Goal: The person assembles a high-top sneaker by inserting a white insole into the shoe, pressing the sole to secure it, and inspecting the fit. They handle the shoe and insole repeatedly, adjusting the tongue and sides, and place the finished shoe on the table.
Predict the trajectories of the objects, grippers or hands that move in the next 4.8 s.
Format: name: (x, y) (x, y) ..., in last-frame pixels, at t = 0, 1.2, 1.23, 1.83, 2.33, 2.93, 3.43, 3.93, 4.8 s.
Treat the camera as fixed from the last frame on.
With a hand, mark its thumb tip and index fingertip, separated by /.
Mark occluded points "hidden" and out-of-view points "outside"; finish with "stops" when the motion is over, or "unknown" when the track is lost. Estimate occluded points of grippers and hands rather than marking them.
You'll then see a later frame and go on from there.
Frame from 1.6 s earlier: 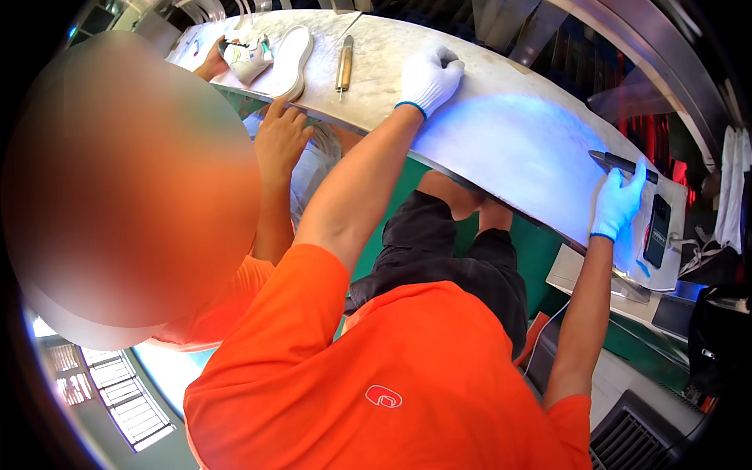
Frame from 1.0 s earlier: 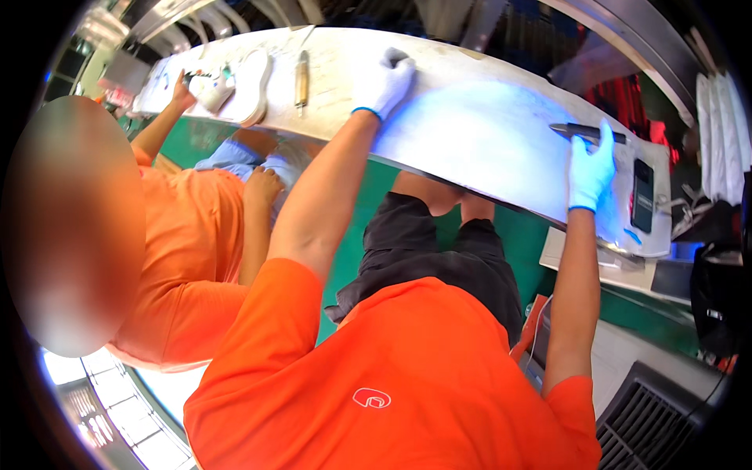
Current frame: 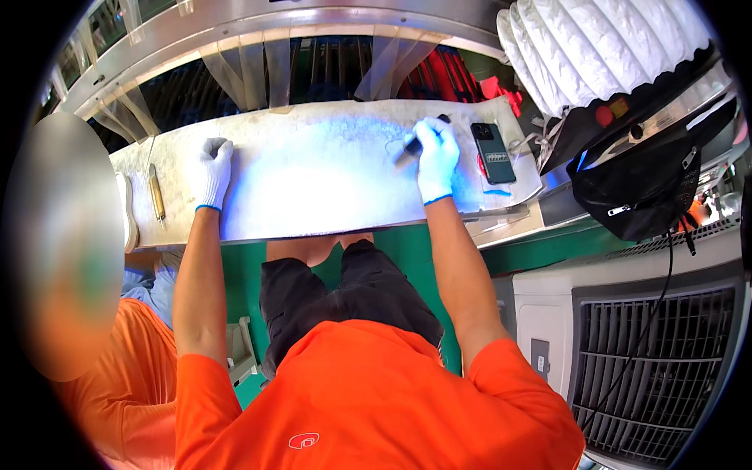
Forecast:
black pen-like tool: (421, 141) (456, 152) stops
black and white high-top sneaker on a green last: hidden hidden hidden (383, 86) (283, 167) (283, 167) (283, 167) (283, 167) (280, 203)
white perforated sole: hidden hidden hidden hidden hidden hidden outside (362, 91) (370, 182)
left hand: (228, 144)/(225, 143) (236, 155)/(233, 156) (237, 156)/(233, 156) (239, 146)/(236, 147) (250, 152)/(248, 149) (249, 150)/(249, 154) (253, 147)/(251, 155) (244, 144)/(243, 147) (305, 219)/(270, 185)
right hand: (417, 128)/(423, 117) (479, 84)/(486, 87) (478, 83)/(485, 85) (415, 86)/(394, 94) (351, 105)/(366, 99) outside outside (354, 111)/(358, 81) (374, 253)/(382, 230)

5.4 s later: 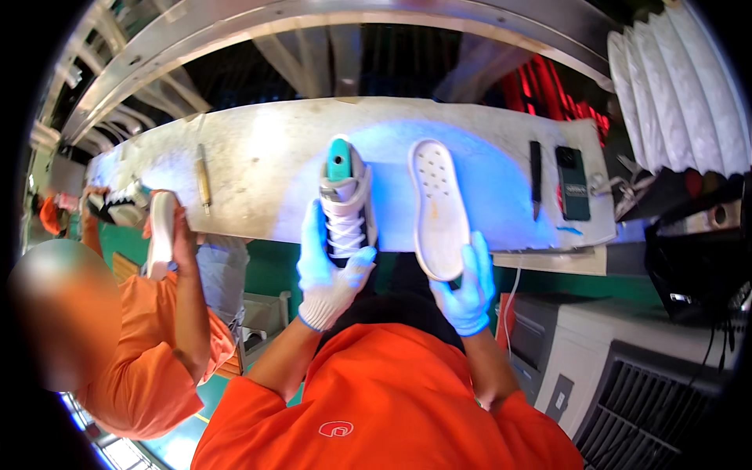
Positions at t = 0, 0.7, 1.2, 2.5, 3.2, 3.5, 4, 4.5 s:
black and white high-top sneaker on a green last: (345, 206) (344, 194) (313, 210) stops
white perforated sole: (438, 209) (439, 154) (439, 156) (440, 158) (439, 160) (429, 138) (186, 174) (198, 188)
white perforated sole: (161, 233) (161, 233) (161, 233) hidden (178, 227) (238, 244) (267, 258) (274, 254)
left hand: (371, 250)/(319, 203) (377, 242)/(356, 200) (252, 244)/(185, 239) (174, 213)/(169, 210) (125, 263)/(116, 258) (168, 248)/(161, 227) (182, 257)/(178, 231) (178, 255)/(181, 230)
right hand: (436, 271)/(465, 246) (455, 209)/(455, 181) (457, 203)/(457, 178) (456, 208)/(455, 180) (457, 210)/(456, 183) (446, 205)/(448, 174) (215, 196)/(201, 185) (227, 210)/(218, 200)

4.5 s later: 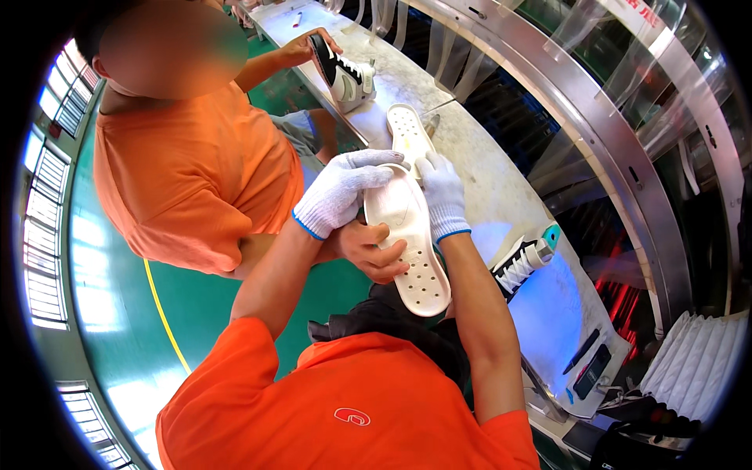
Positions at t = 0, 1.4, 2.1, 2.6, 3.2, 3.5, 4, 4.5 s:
black and white high-top sneaker on a green last: (524, 263) (524, 263) (524, 263) (545, 266) (513, 218) stops
white perforated sole: (411, 139) (561, 249) (554, 300) (547, 293) (540, 278) stops
white perforated sole: (407, 240) (353, 171) (322, 79) (322, 79) hidden hidden hidden hidden
white perforated sole: (694, 174) (694, 174) (694, 174) (694, 174) (694, 174) (694, 174) (682, 157) (670, 154)
left hand: (387, 173)/(401, 159) (356, 149)/(352, 133) (483, 234)/(476, 206) (516, 280)/(517, 220) (477, 205)/(480, 189) (478, 208)/(480, 191) (481, 218)/(478, 201) (480, 212)/(478, 195)
right hand: (416, 179)/(420, 167) (538, 306)/(560, 289) (530, 329)/(555, 315) (510, 322)/(538, 315) (592, 304)/(606, 300) (689, 207)/(699, 209) (682, 165)/(691, 173) (681, 187)/(687, 193)

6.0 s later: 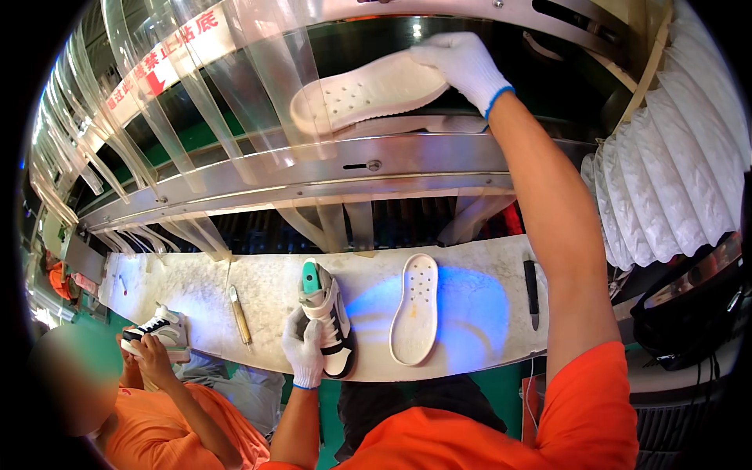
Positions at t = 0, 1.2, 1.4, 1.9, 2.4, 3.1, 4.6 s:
black and white high-top sneaker on a green last: (325, 320) (319, 324) (311, 331) (307, 337) (321, 325) (328, 317) (329, 311)
white perforated sole: (370, 92) hidden hidden hidden (464, 38) stops
left hand: (314, 321)/(307, 306) (296, 343)/(292, 326) (290, 349)/(284, 341) (283, 355)/(278, 348) (307, 336)/(302, 325) (318, 328)/(310, 316) (313, 310)/(307, 300)
right hand: (419, 49)/(424, 48) (567, 189)/(575, 193) (582, 190)/(589, 193) (578, 189)/(584, 191) (570, 179)/(575, 179) (555, 170)/(559, 168) (528, 331)/(510, 291)

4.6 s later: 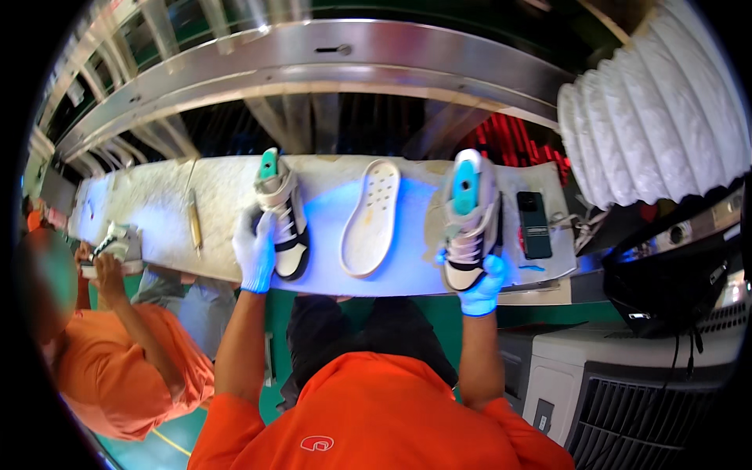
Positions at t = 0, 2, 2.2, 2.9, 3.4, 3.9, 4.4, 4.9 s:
black and white high-top sneaker on a green last: (470, 221) (400, 213) stops
left hand: (267, 216)/(262, 207) (453, 21)/outside (522, 24)/outside (538, 51)/(530, 42) (539, 51)/(533, 45) (549, 56)/(545, 51) (555, 50)/(554, 48) (435, 24)/(471, 5)
right hand: (490, 261)/(474, 217) (424, 173)/(427, 164) (422, 174)/(425, 164) (409, 168)/(414, 167) (416, 169)/(419, 164) (398, 179)/(399, 177) (407, 174)/(406, 169) (441, 154)/(450, 141)

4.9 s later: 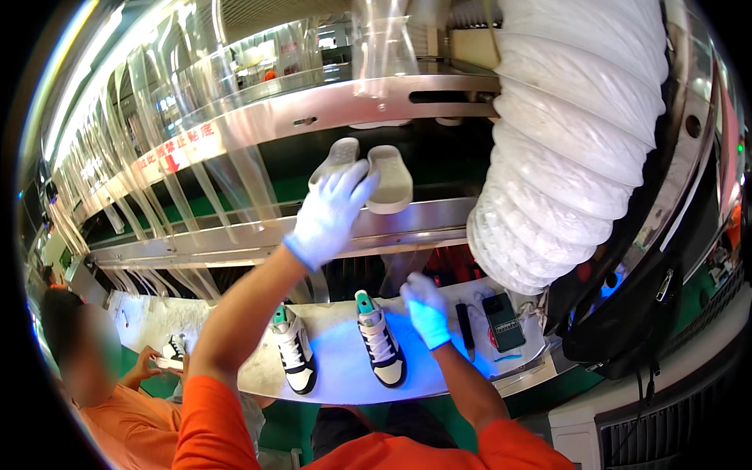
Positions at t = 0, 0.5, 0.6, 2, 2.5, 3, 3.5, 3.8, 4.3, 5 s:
black and white high-top sneaker on a green last: (294, 350) (294, 350) (294, 350) (294, 350) (294, 350) (294, 350) (294, 350) (276, 343) (277, 352) (277, 352)
black and white high-top sneaker on a green last: (380, 341) (380, 341) (380, 341) (380, 341) (380, 341) (380, 341) (380, 341) (380, 341) (375, 330) (343, 375)
white perforated sole: (334, 161) (334, 161) (334, 161) hidden (320, 171) (247, 292) (256, 357) stops
white perforated sole: (389, 179) (379, 176) (378, 201) (410, 334) (409, 327) (409, 329) (414, 327) (411, 328) (411, 330) (395, 372)
left hand: (357, 204)/(374, 182) (367, 406)/(364, 391) (348, 416)/(342, 404) (334, 400)/(326, 382) (333, 203)/(318, 170) (258, 338)/(253, 328) (320, 385)/(316, 368) (305, 380)/(302, 370) (396, 347)/(357, 313) (365, 407)/(324, 372)
right hand: (403, 289)/(411, 276) (393, 208)/(412, 187) (396, 249)/(419, 219) (427, 372)/(445, 349) (436, 347)/(443, 333) (434, 348)/(437, 333) (434, 342)/(442, 329) (435, 362)/(441, 347) (420, 377)/(425, 366) (405, 411)/(420, 389)

